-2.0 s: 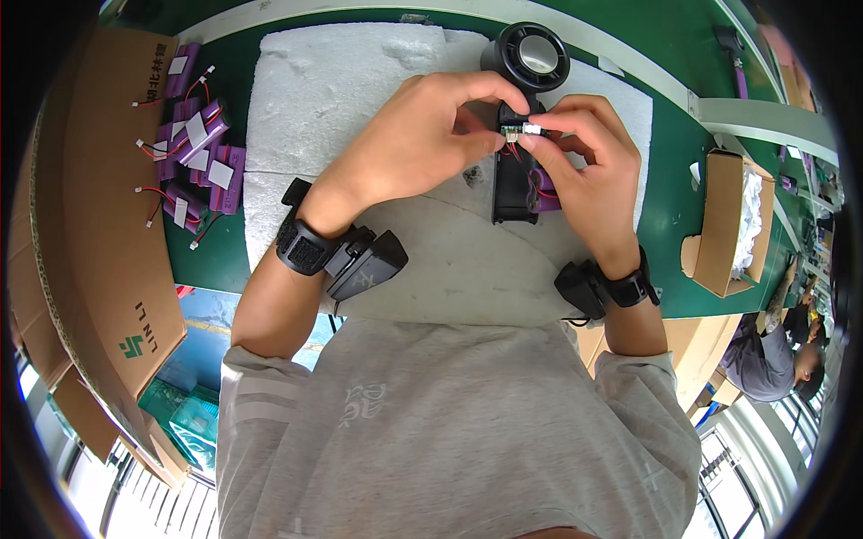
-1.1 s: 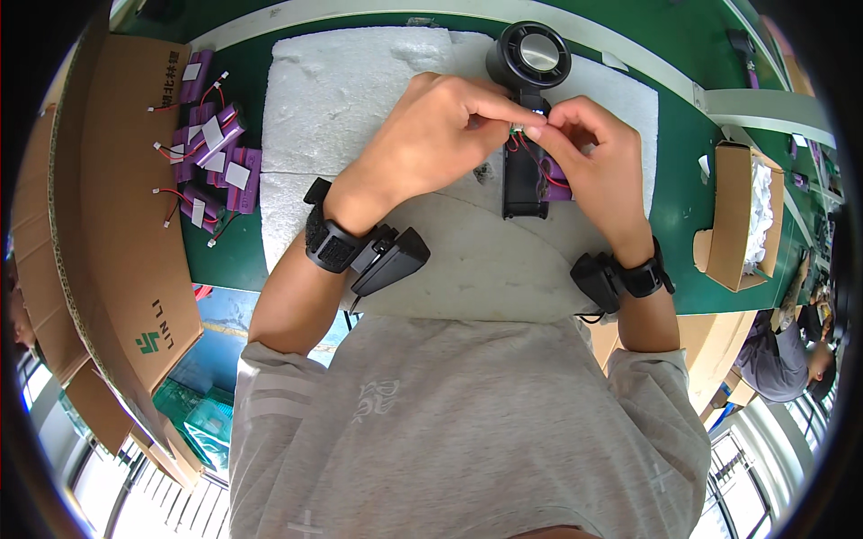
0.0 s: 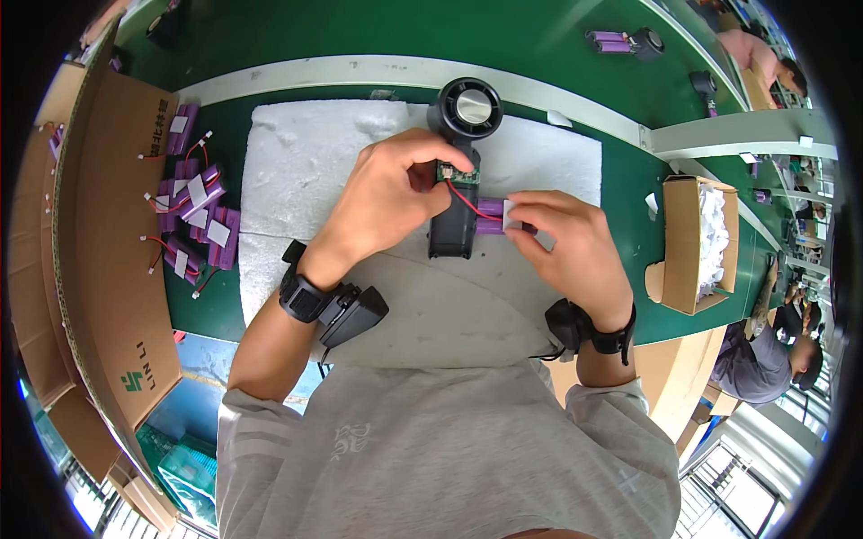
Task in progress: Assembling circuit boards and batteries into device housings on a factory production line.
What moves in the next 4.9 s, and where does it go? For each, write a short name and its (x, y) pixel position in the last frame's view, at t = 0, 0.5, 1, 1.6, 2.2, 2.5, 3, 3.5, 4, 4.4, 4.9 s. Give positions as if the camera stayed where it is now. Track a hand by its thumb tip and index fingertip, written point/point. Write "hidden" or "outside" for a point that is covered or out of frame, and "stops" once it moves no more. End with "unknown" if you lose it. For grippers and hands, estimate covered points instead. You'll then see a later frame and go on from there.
purple battery pack with wires: (504, 216) (497, 213) (504, 213) (500, 212) (509, 211) (509, 211) (512, 220) (519, 243) (518, 237) (478, 234) (468, 228)
white adhesive backing paper: (511, 214) (507, 209) (511, 206) (510, 207) (588, 187) hidden hidden hidden hidden hidden hidden
left hand: (441, 190)/(464, 168) (440, 190)/(464, 166) (443, 187)/(469, 166) (441, 185)/(467, 163) (440, 182)/(467, 160) (446, 180)/(470, 160) (448, 185)/(471, 160) (458, 190)/(473, 161) (461, 189)/(475, 163) (451, 187)/(470, 165) (449, 179)/(474, 162)
right hand: (516, 229)/(518, 215) (510, 230)/(517, 226) (516, 225)/(521, 214) (516, 225)/(521, 218) (605, 196)/(603, 186) (712, 197)/(719, 185) (503, 233)/(495, 189) (539, 295)/(493, 187) (523, 290)/(501, 183) (486, 275)/(477, 197) (473, 259)/(467, 205)

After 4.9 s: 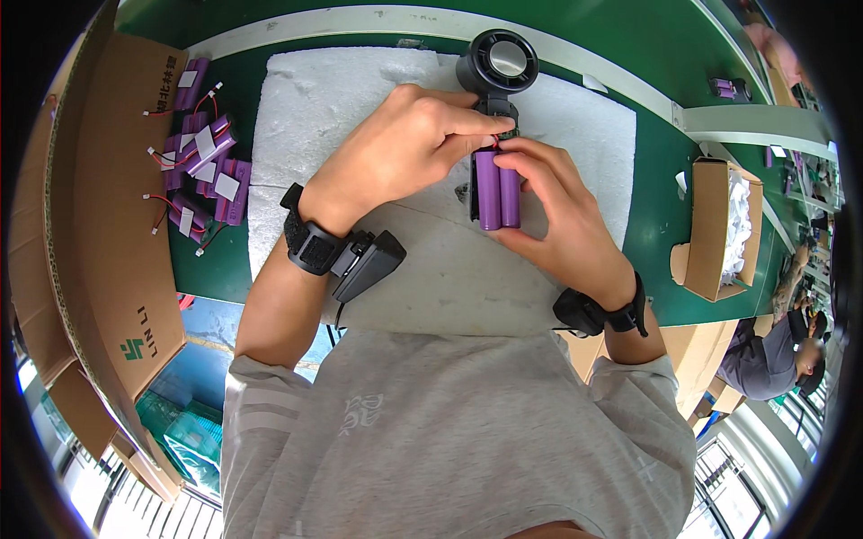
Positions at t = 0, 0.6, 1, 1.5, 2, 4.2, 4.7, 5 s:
black handheld fan housing: (496, 113) (487, 95) (472, 66) (459, 77) (461, 74) outside stops
purple battery pack with wires: (498, 189) (497, 177) (490, 164) (483, 179) (483, 178) (285, 11) stops
purple battery pack with wires: (206, 143) (206, 143) (206, 143) (206, 143) (206, 143) (206, 143) (220, 134) (193, 125)
white adhesive backing paper: (205, 141) (205, 141) (205, 141) (205, 141) (205, 141) (205, 141) (222, 131) hidden
left hand: (480, 136)/(508, 121) (484, 139)/(509, 124) (491, 165)/(509, 126) (489, 178)/(506, 131) (491, 176)/(510, 129) (507, 144)/(506, 109) (521, 149)/(524, 120) (524, 147)/(524, 119)
right hand: (501, 223)/(499, 164) (501, 219)/(518, 196) (492, 223)/(507, 168) (488, 233)/(500, 146) (491, 233)/(494, 156) (402, 147)/(400, 127) (246, 138)/(212, 111) (223, 139)/(225, 78)

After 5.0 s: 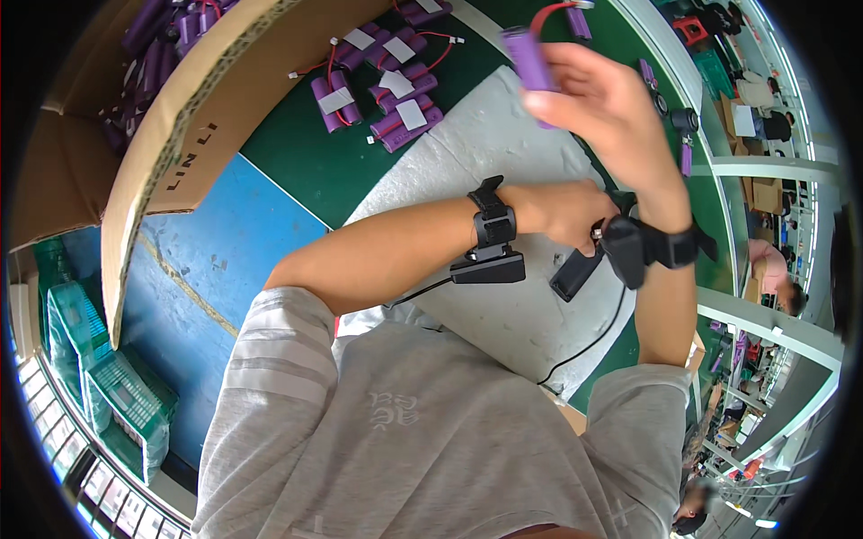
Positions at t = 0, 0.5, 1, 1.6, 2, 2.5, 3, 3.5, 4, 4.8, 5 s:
black handheld fan housing: (591, 253) (612, 246) stops
purple battery pack with wires: (531, 74) (626, 275) (603, 275) (602, 275) (602, 275) (616, 298) (619, 292) (609, 293) (602, 291) (610, 289) (610, 290)
small green circuit board: (597, 232) (586, 243) (582, 245) (588, 242) (585, 240) (587, 231) (586, 232) (584, 232) (587, 234) (591, 236) (594, 237)
left hand: (597, 252)/(605, 235) (577, 256)/(586, 239) (572, 248)/(589, 246) (576, 248)/(598, 250) (577, 249)/(594, 248) (591, 256)/(590, 246) (591, 258)/(590, 247) (588, 253)/(589, 245) (592, 250)/(590, 247) (576, 247)/(601, 239) (576, 246)/(600, 236)
right hand: (530, 103)/(519, 58) (597, 263)/(609, 256) (582, 261)/(595, 257) (580, 262)/(595, 257) (580, 259)/(596, 256) (607, 280)/(597, 277) (598, 266)/(596, 262) (585, 266)/(590, 261) stops

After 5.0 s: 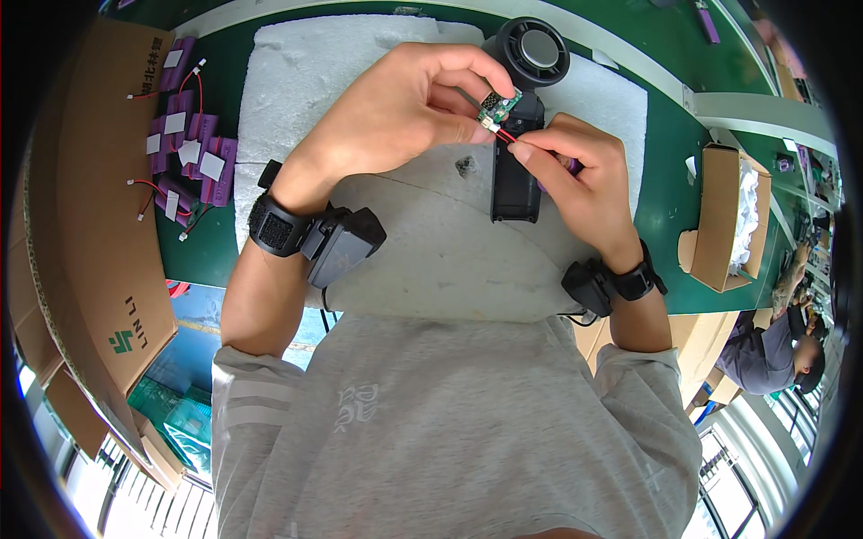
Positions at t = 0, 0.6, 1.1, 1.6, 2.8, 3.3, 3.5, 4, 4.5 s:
purple battery pack with wires: (569, 167) (562, 174) (562, 166) (562, 157) (566, 150) (547, 164) stops
small green circuit board: (499, 109) (498, 113) (507, 115) (516, 116) (529, 122) (527, 122) (525, 118) (521, 110) (521, 122)
left hand: (480, 137)/(507, 101) (481, 141)/(502, 112) (485, 135)/(516, 103) (481, 122)/(526, 96) (490, 129)/(516, 108) stops
right hand: (520, 151)/(518, 142) (526, 144)/(519, 146) (514, 146)/(518, 151) (517, 132)/(533, 103) (521, 129)/(529, 96) (518, 129)/(523, 100) (514, 126)/(520, 108) (526, 117)/(532, 104) (530, 132)/(532, 110)

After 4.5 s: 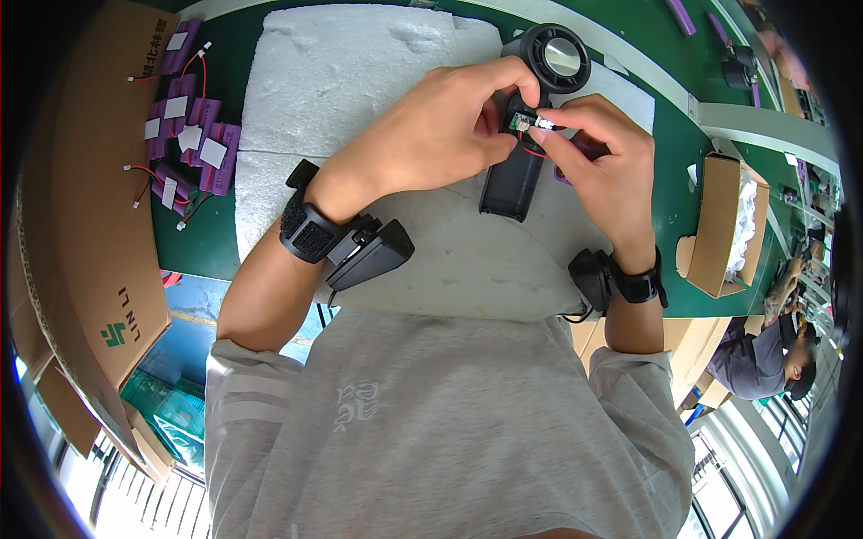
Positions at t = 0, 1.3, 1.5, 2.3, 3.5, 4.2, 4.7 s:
black handheld fan housing: (529, 113) (526, 114) (526, 113) (509, 86) (509, 88) (494, 85) (505, 83)
purple battery pack with wires: (566, 168) (566, 168) (566, 168) (567, 136) (554, 138) (551, 133) (561, 136)
small green circuit board: (531, 123) (525, 130) (530, 129) (505, 101) (502, 104) (492, 100) (501, 97)
white adhesive backing paper: hidden hidden hidden (565, 140) (561, 141) (562, 132) (746, 177)
left hand: (501, 145)/(525, 107) (515, 118)/(536, 110) (512, 120)/(535, 114) (478, 112)/(513, 91) (479, 119)/(514, 94) (464, 114)/(497, 87) (476, 111)/(509, 88)
right hand: (540, 133)/(543, 111) (540, 117)/(556, 109) (533, 159)/(544, 117) (573, 150)/(580, 129) (562, 162)/(567, 158) (582, 151)/(585, 150) (741, 183)/(750, 169)

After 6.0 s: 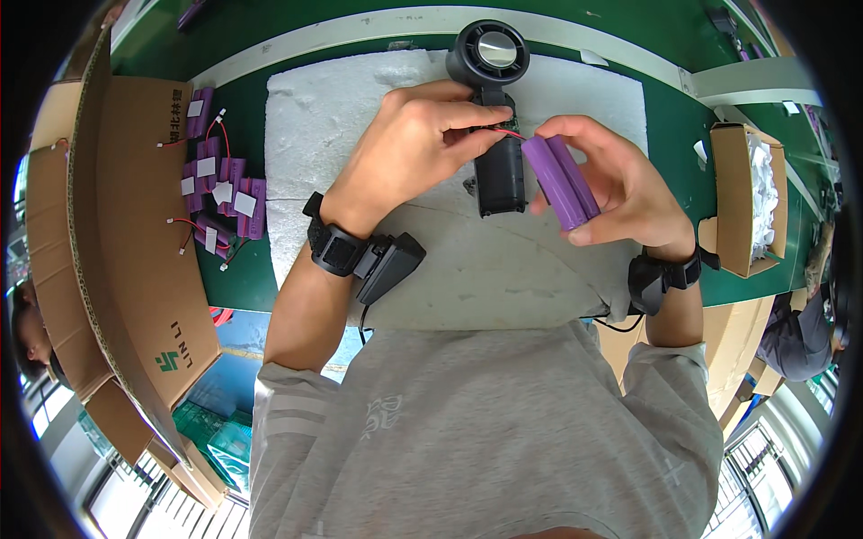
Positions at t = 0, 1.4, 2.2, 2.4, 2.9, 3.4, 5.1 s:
black handheld fan housing: (494, 110) (492, 108) (494, 108) (496, 107) (494, 111) outside outside
purple battery pack with wires: (561, 181) (506, 178) (501, 175) (503, 175) (502, 179) outside outside
left hand: (491, 137)/(505, 108) (474, 136)/(506, 113) (486, 156)/(507, 115) (488, 166)/(510, 114) (489, 167)/(507, 121) (490, 123)/(496, 54) (471, 130)/(469, 106)
right hand: (574, 250)/(530, 129) (523, 218)/(504, 170) (515, 217)/(508, 151) (513, 218)/(507, 136) (513, 212)/(499, 144) (543, 1)/outside (268, 212)/(261, 211)

